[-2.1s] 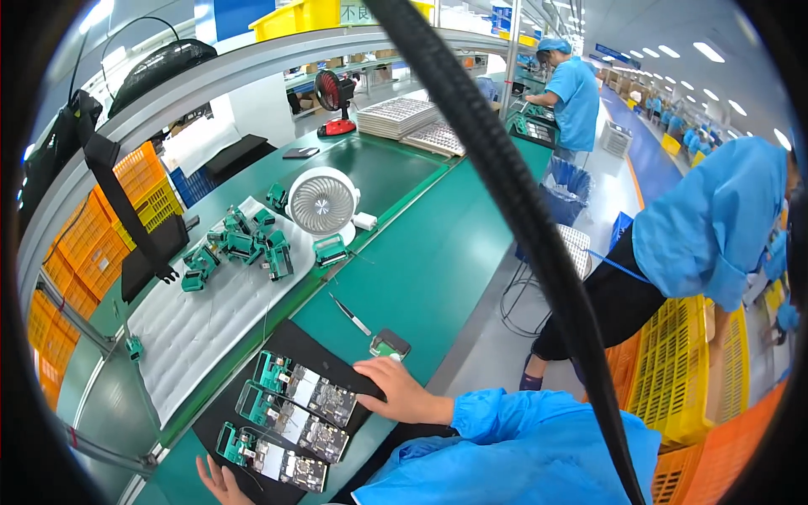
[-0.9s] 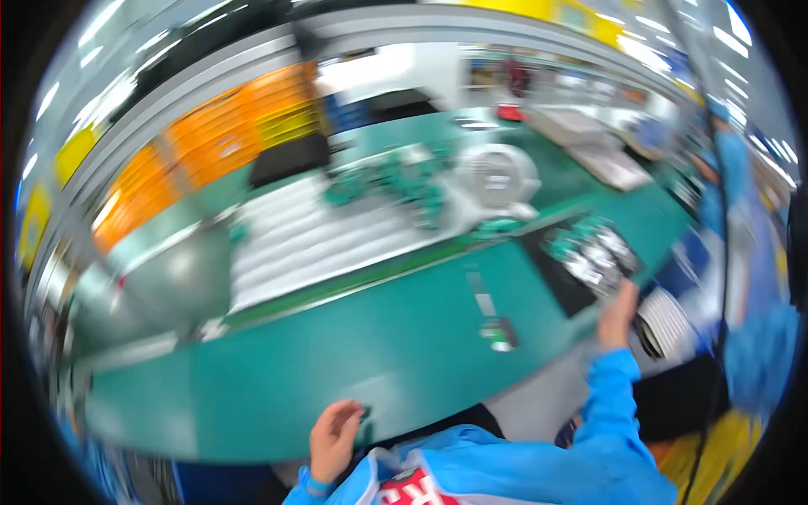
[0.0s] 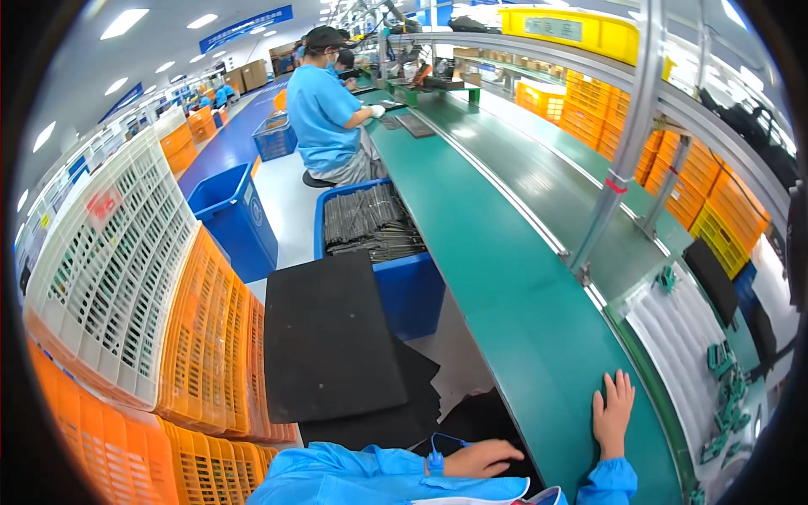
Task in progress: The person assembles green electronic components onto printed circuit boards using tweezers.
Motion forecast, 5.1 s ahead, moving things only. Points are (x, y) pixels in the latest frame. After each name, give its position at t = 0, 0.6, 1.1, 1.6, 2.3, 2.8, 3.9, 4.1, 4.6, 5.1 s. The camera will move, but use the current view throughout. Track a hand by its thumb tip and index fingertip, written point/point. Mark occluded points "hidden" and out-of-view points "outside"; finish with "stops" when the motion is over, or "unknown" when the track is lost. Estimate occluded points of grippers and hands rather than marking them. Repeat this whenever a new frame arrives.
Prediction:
black foam mat with six circuit boards: hidden hidden hidden (449, 207) (449, 207) (449, 207) (420, 205) (439, 209) (473, 263) (502, 298)
left hand: (508, 467)/(520, 457) (473, 459)/(484, 456) (478, 431)/(480, 428) (482, 460)/(486, 454) (507, 456)/(510, 454) (520, 309)/(515, 284) (378, 220)/(362, 216) (404, 222)/(406, 225) (468, 291)/(471, 295) (573, 354)/(571, 342)
right hand: (598, 396)/(608, 378) (603, 404)/(612, 386) (599, 405)/(611, 385) (595, 402)/(603, 384) (594, 405)/(600, 388) (586, 409)/(590, 389) (577, 416)/(581, 396) (578, 415)/(583, 396) (574, 403)/(578, 386) (569, 400)/(575, 384)

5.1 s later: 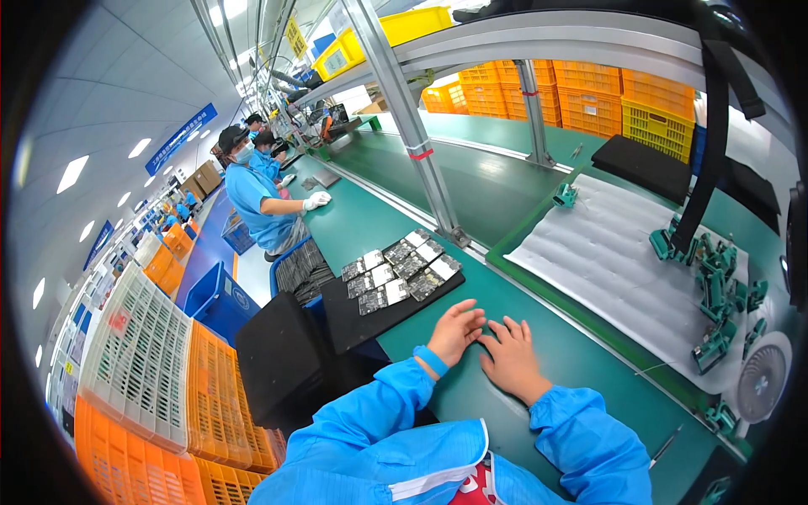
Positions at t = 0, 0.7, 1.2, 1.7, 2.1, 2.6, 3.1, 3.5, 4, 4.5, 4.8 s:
left hand: (472, 310)/(472, 301) (546, 291)/(556, 293) (552, 309)/(560, 312) (552, 306)/(558, 311) (554, 312)/(561, 317) (549, 307)/(557, 312) unknown
right hand: (483, 355)/(482, 338) (535, 314)/(532, 302) (539, 336)/(544, 320) (550, 335)/(557, 317) (541, 334)/(548, 319) (540, 331)/(542, 317) (540, 331)/(542, 316) (540, 330)/(546, 311) (536, 333)/(543, 317) (536, 336)/(543, 321) (547, 337)/(554, 320)

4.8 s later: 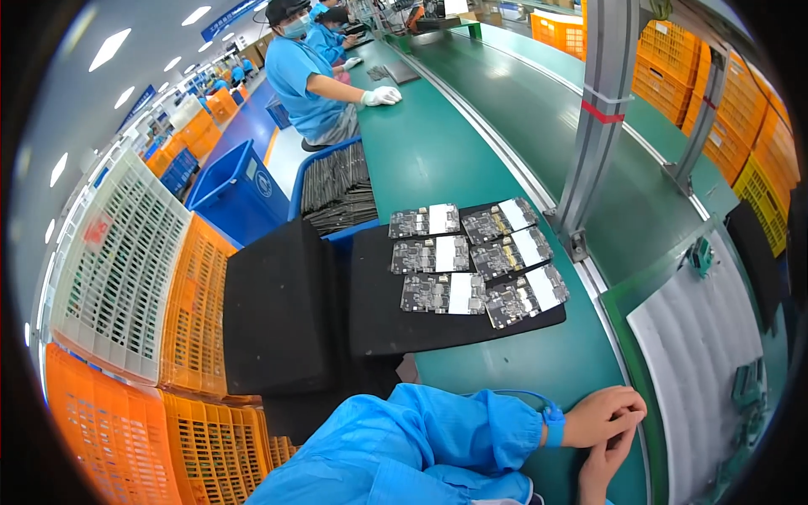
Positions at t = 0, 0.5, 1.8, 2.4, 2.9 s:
left hand: (636, 415)/(636, 414) (640, 413)/(640, 406) (446, 308)/(441, 292) (496, 376)/(503, 365) (517, 394)/(528, 382)
right hand: (606, 426)/(621, 406) (604, 418)/(623, 395) (567, 406)/(564, 400) outside outside

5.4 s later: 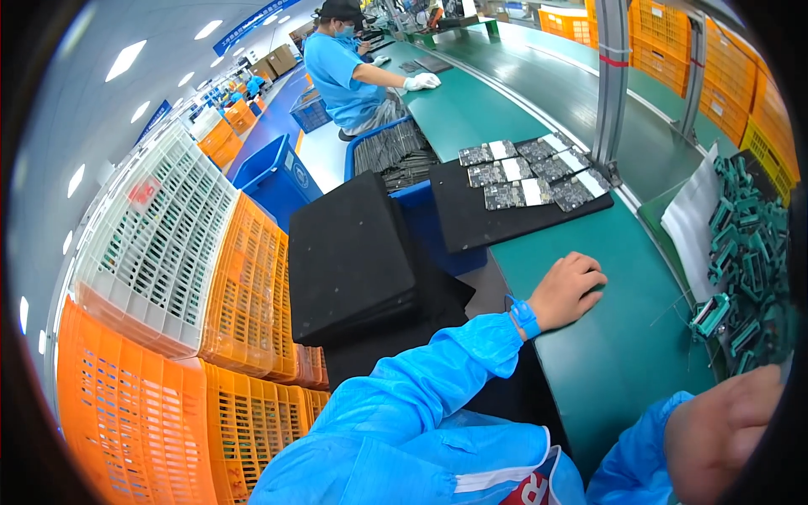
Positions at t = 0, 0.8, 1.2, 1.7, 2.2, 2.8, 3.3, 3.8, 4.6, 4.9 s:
left hand: (596, 297)/(601, 283) (598, 297)/(605, 283) (601, 296)/(606, 284) (598, 299)/(604, 285) (595, 301)/(601, 286) (596, 302)/(602, 286) (600, 302)/(606, 287) (595, 302)/(601, 287) (361, 365)/(335, 344) (294, 301)/(299, 289)

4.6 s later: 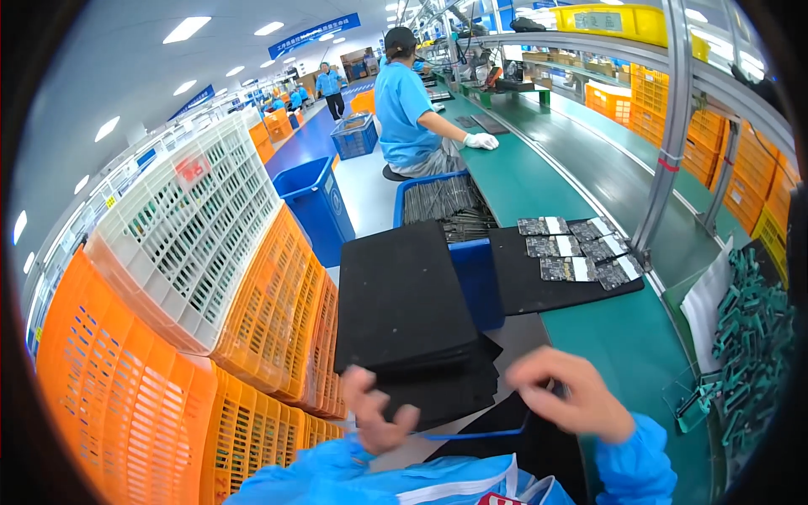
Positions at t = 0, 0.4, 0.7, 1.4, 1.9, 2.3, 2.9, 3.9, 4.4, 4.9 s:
empty black foam mat: (400, 297) (397, 301) (384, 294) (638, 430) (606, 421) (621, 403) (636, 401) (638, 425) stops
left hand: (402, 407)/(385, 383) (333, 332)/(337, 320) (326, 343)/(315, 317) (557, 455)/(580, 431) (568, 423)/(584, 383) (568, 472)/(593, 457) (579, 481)/(602, 456) (592, 485)/(618, 463) (594, 481)/(619, 462) (590, 307)/(594, 283)
right hand: (524, 398)/(516, 383) (440, 321)/(464, 293) (423, 328)/(443, 288) (708, 439)/(716, 417) (678, 449)/(687, 433) (694, 419)/(707, 404) (717, 389)/(736, 379) (687, 465)/(705, 436) (653, 471)/(674, 442) (642, 328)/(647, 308)

